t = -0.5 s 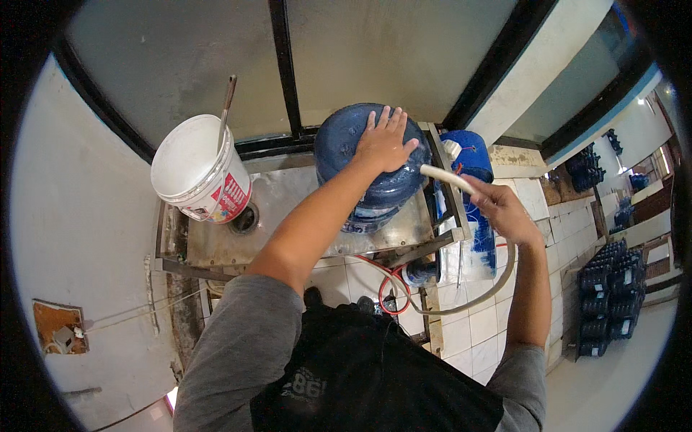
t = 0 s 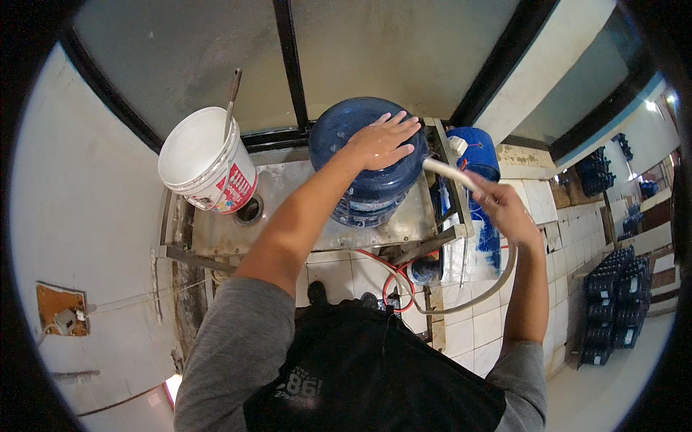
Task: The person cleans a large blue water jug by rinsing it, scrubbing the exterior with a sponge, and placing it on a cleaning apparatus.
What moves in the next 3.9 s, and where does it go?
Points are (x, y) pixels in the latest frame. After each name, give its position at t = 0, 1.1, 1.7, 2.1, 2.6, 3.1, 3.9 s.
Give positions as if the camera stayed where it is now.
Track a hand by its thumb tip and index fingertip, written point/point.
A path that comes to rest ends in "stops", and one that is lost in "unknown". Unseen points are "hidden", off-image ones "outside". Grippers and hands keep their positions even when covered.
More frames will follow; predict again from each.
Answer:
large blue water jug: (368, 162) (366, 157) (363, 147) stops
white water hose: (454, 175) (403, 161) (405, 156) (413, 154) (410, 142) (401, 136) (395, 125)
left hand: (410, 149)/(417, 124) (342, 155)/(337, 147) (336, 131)/(337, 121) (342, 132)/(344, 121) (377, 147)/(364, 125) (375, 129)/(346, 101) (374, 140)/(365, 108)
right hand: (475, 195)/(468, 176) (426, 178)/(420, 159) (415, 173)/(411, 151) (424, 167)/(421, 150) (429, 155)/(419, 137) (425, 147)/(412, 129) (408, 129)/(402, 123)

